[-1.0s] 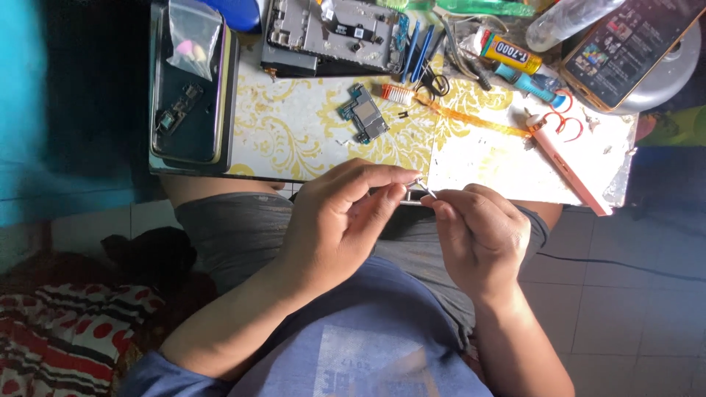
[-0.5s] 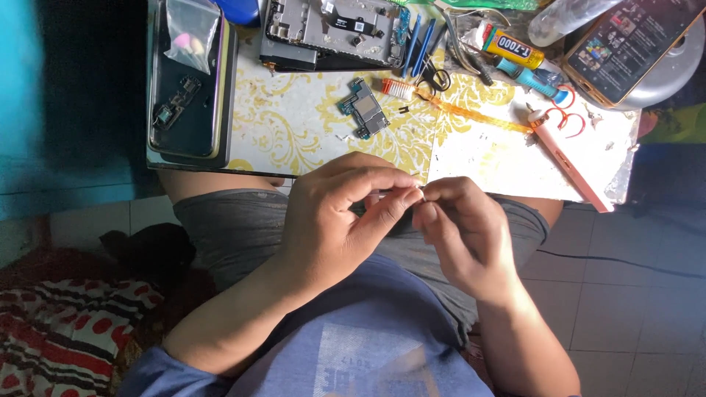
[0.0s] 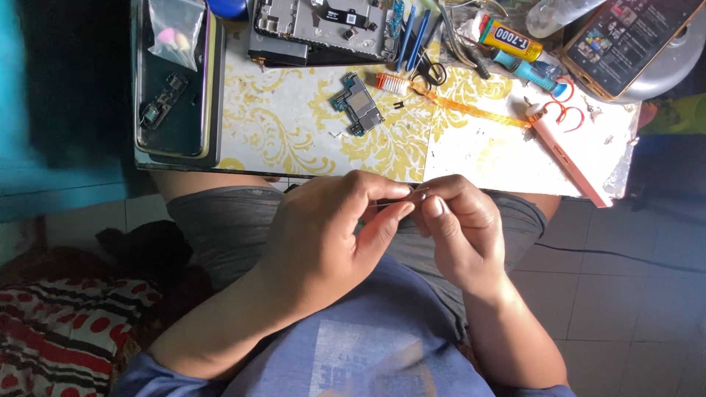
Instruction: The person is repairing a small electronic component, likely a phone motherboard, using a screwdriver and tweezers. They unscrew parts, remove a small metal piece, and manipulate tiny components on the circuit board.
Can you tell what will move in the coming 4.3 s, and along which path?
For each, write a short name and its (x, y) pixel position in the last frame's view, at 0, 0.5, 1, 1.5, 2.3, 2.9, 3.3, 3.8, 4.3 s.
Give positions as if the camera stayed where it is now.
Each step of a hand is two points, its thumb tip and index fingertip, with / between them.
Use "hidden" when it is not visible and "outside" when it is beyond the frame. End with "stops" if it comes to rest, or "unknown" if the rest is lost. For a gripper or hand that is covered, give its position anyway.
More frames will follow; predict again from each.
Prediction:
thin bent metal piece: (417, 193) (416, 200) (408, 192) (412, 190) (407, 190) (412, 167) (409, 151) (400, 153) (404, 163)
left hand: (407, 210)/(397, 190) (393, 213)/(401, 205) (389, 206)/(399, 202) (385, 202)/(392, 191) (382, 198)/(394, 191) (398, 184)/(399, 176) (401, 166)/(404, 159) (404, 168)/(399, 148) (390, 173)/(399, 165)
right hand: (431, 202)/(418, 208) (427, 203)/(420, 210) (432, 195)/(423, 195) (433, 198)/(433, 192) (422, 189)/(412, 188) (426, 178)/(419, 181) (410, 164)/(407, 161) (403, 162)/(398, 153) (418, 174)/(401, 175)

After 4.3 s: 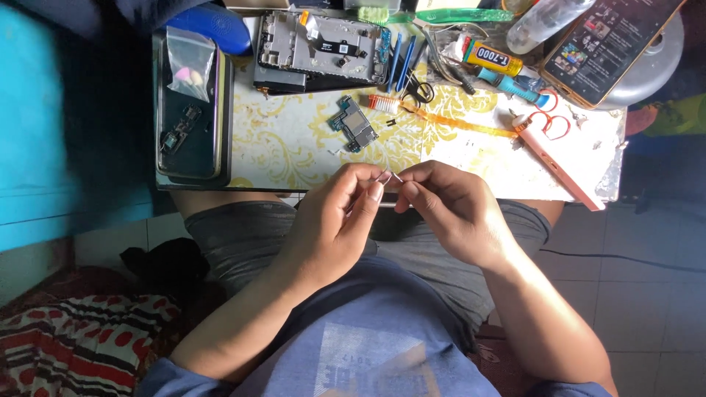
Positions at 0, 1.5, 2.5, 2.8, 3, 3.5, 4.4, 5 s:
thin bent metal piece: (393, 175) (409, 180) (409, 183) (409, 184) (412, 182) (409, 184) stops
left hand: (378, 185)/(387, 177) (393, 195)/(396, 178) (392, 191)/(400, 183) (386, 196)/(408, 175) (382, 197)/(409, 173) (384, 198)/(405, 177) (395, 197)/(385, 195) (393, 196)/(389, 187)
right hand: (407, 185)/(392, 186) (424, 198)/(418, 190) (425, 193)/(412, 195) (420, 195)/(408, 191) (422, 192)/(412, 190) (416, 197)/(396, 202) (419, 200)/(406, 226) (425, 202)/(418, 209)

